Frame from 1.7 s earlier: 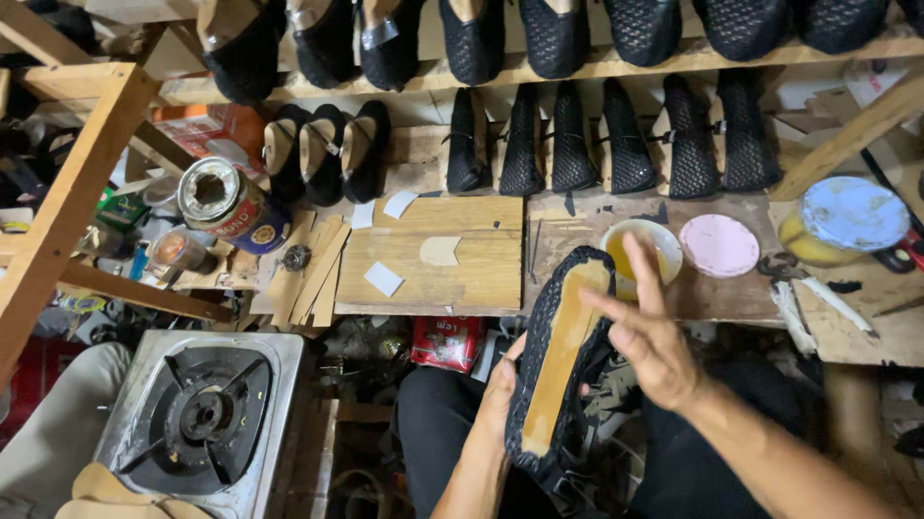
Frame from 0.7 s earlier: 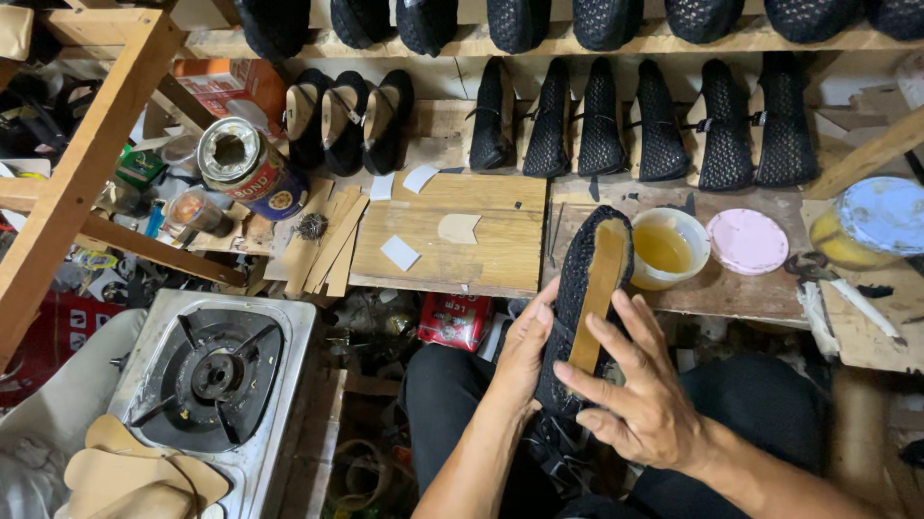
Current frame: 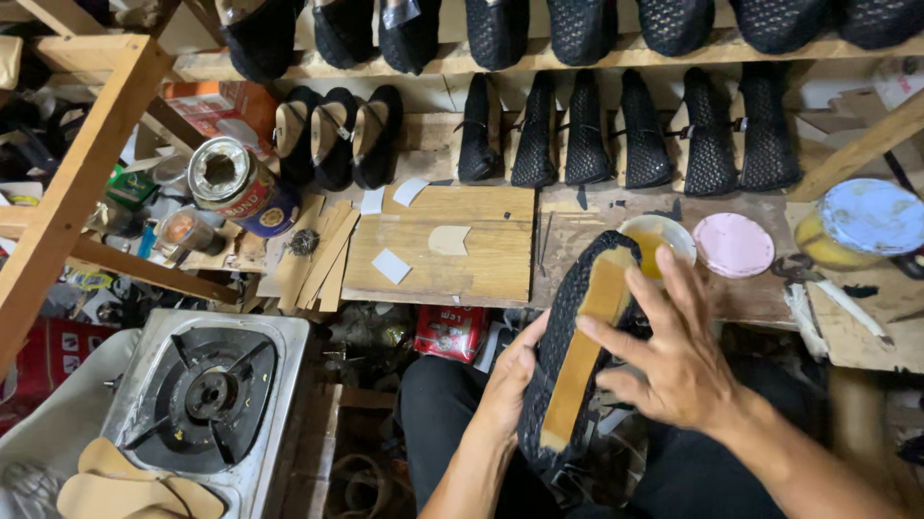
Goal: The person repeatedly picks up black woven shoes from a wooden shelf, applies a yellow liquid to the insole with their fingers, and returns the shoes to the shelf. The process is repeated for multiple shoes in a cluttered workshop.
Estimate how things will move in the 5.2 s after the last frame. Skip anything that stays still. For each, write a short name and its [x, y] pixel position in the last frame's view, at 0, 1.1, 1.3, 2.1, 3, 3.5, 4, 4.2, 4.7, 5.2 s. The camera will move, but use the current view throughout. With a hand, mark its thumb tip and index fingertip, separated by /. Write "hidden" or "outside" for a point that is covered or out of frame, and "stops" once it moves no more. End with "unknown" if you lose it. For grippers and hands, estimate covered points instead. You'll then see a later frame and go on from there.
black woven shoe on a wooden last: [579, 353] [533, 339] [456, 255] [424, 139] [428, 144] [431, 143] [428, 135] stops
black woven shoe on a wooden last: [375, 136] [375, 136] [375, 136] [375, 136] [375, 136] [375, 136] [371, 139] [359, 141] [422, 313] [510, 379]
left hand: [524, 353]/[566, 305] [472, 360]/[494, 331] [410, 287]/[425, 263] [399, 138]/[408, 138] [405, 165]/[403, 163] [408, 169]/[406, 163] [367, 156]/[352, 161] [346, 142]/[349, 153] [400, 328]/[427, 289] [484, 363]/[506, 334]
right hand: [612, 377]/[591, 321] [695, 279]/[718, 207] [720, 246]/[772, 197] [721, 269]/[745, 235] [708, 272]/[716, 247] [706, 271]/[713, 246] [707, 271]/[713, 246] [705, 270]/[713, 247] [701, 263]/[710, 241] [636, 281]/[646, 239]

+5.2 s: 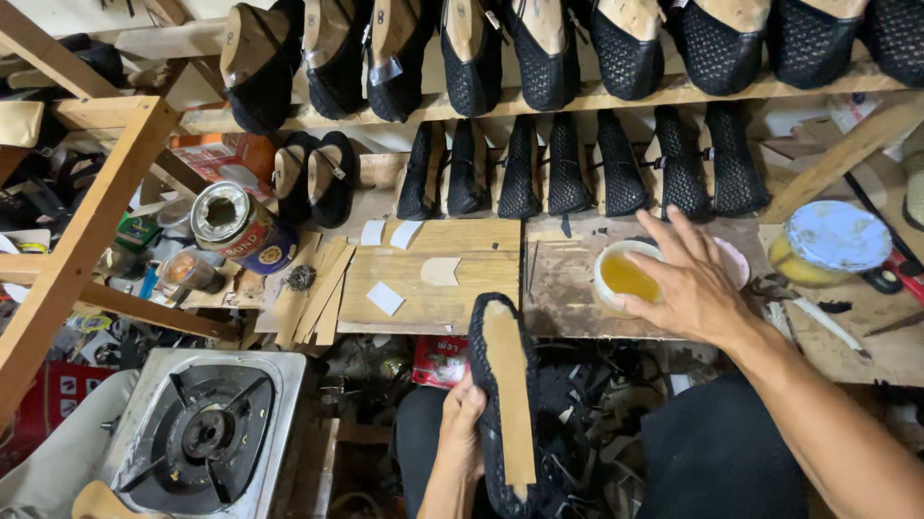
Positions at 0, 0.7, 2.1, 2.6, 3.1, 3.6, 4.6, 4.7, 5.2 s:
black woven shoe on a wooden last: [504, 404] [559, 378] [526, 401] [550, 416] [564, 421] stops
left hand: [479, 388]/[501, 359] [533, 348]/[540, 313] [500, 370]/[512, 330] [521, 362]/[545, 333] [546, 368]/[568, 335] [547, 376]/[562, 339] [544, 393]/[556, 344] [546, 394]/[557, 344] [554, 402]/[557, 345]
right hand: [623, 303]/[630, 263] [638, 346]/[628, 337] [613, 323]/[627, 275] [636, 339]/[625, 348] [590, 414]/[565, 385] [592, 379]/[579, 359] [578, 395]/[565, 332] [573, 386]/[563, 328] [586, 370]/[572, 344]

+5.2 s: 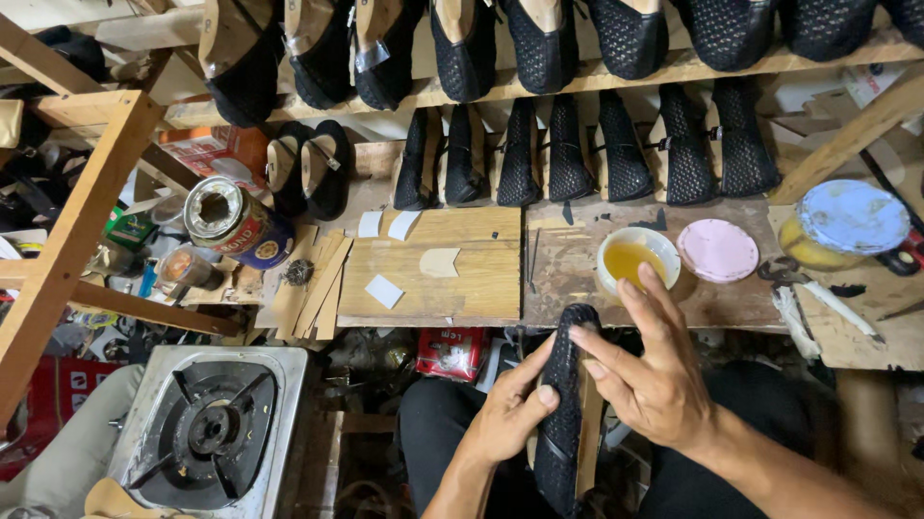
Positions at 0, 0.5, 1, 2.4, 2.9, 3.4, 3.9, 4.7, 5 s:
black woven shoe on a wooden last: [569, 409] [570, 409] [567, 405] [550, 338] [560, 340] [559, 348] [556, 348] [559, 352] [539, 359]
left hand: [559, 391]/[562, 333] [562, 396]/[558, 335] [546, 392]/[541, 331] [509, 334]/[530, 302] [522, 332]/[540, 301] [519, 328]/[540, 305] [510, 325]/[540, 306] [523, 359]/[534, 311] [491, 359]/[515, 320]
right hand: [591, 359]/[576, 333] [590, 359]/[580, 330] [600, 353]/[588, 322] [616, 364]/[595, 354] [568, 441]/[538, 408] [560, 443]/[534, 412] [554, 447]/[531, 415] [560, 444]/[540, 419] [596, 359]/[594, 340]

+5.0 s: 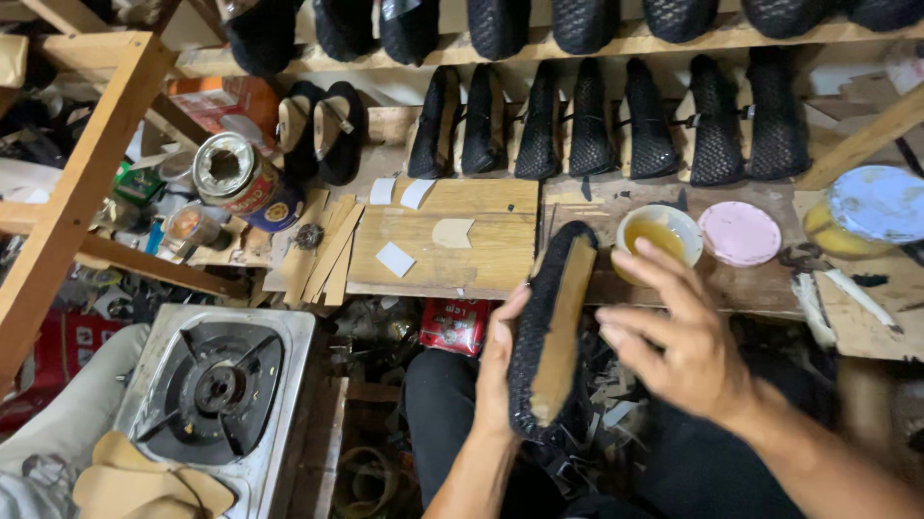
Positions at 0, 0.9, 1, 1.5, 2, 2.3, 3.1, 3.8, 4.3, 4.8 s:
black woven shoe on a wooden last: [553, 332] [569, 336] [574, 337] [581, 341] [573, 353] [554, 357] [582, 366] [586, 381] [558, 379] [561, 378]
left hand: [505, 328]/[530, 292] [531, 314]/[542, 281] [537, 316]/[546, 282] [539, 325]/[550, 284] [535, 339]/[546, 296] [516, 336]/[528, 294] [544, 333]/[557, 298] [558, 346]/[571, 309] [525, 339]/[550, 310] [529, 347]/[551, 309]
right hand: [612, 334]/[610, 315] [589, 414]/[568, 357] [579, 405]/[563, 342] [585, 410]/[562, 387] [615, 344]/[607, 323] [626, 278]/[648, 240] [591, 363]/[584, 301] [607, 350]/[590, 325] [646, 275]/[653, 258] [645, 289]/[646, 280]

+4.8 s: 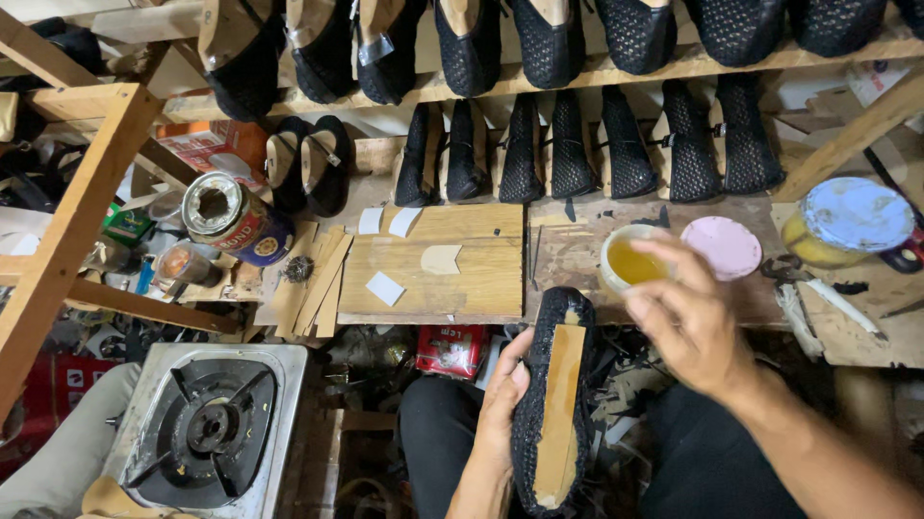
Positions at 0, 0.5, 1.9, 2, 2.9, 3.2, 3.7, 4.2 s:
black woven shoe on a wooden last: [554, 399] [564, 404] [558, 395] [547, 385] [568, 398] [551, 370] [565, 334] [569, 334]
left hand: [520, 370]/[541, 330] [539, 375]/[550, 334] [527, 369]/[534, 327] [511, 365]/[514, 320] [526, 406]/[562, 362] [519, 381]/[532, 328] [535, 348]/[535, 299] [540, 346]/[540, 299]
right hand: [631, 307]/[631, 297] [586, 367]/[574, 325] [611, 337]/[601, 308] [618, 356]/[603, 323] [618, 300]/[628, 264] [632, 277]/[640, 268] [580, 430]/[556, 376] [584, 427]/[561, 389]

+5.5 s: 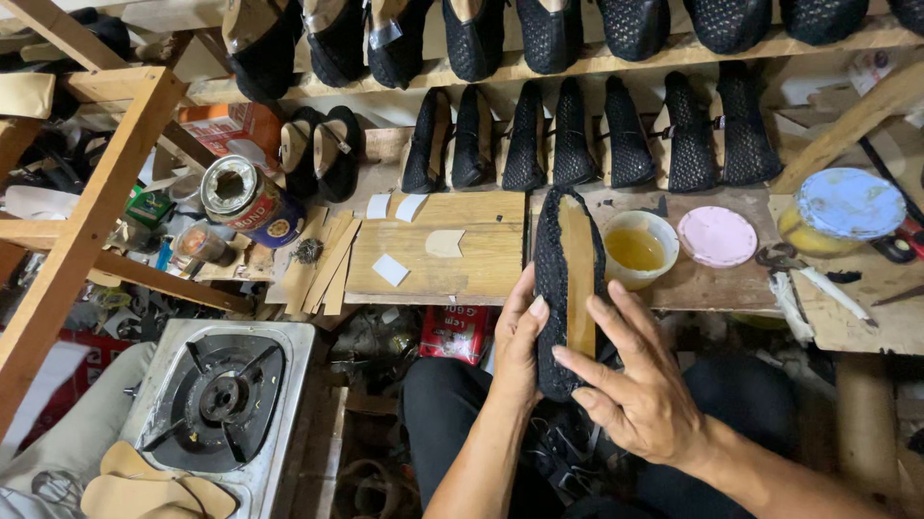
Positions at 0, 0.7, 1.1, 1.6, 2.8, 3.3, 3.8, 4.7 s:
black woven shoe on a wooden last: [569, 293] [568, 295] [565, 296] [581, 309] [582, 326] [568, 322] [572, 336] [557, 380]
left hand: [541, 303]/[542, 264] [538, 294]/[552, 261] [532, 295]/[546, 263] [553, 309]/[564, 275] [551, 320]/[580, 291] [539, 332]/[545, 286] [538, 359]/[534, 298] [517, 401]/[537, 335]
right hand: [575, 394]/[556, 352] [625, 301]/[623, 285] [630, 275]/[647, 276] [587, 406]/[561, 372] [590, 434]/[569, 406] [610, 470]/[578, 439] [599, 404]/[577, 372] [618, 333]/[598, 287]

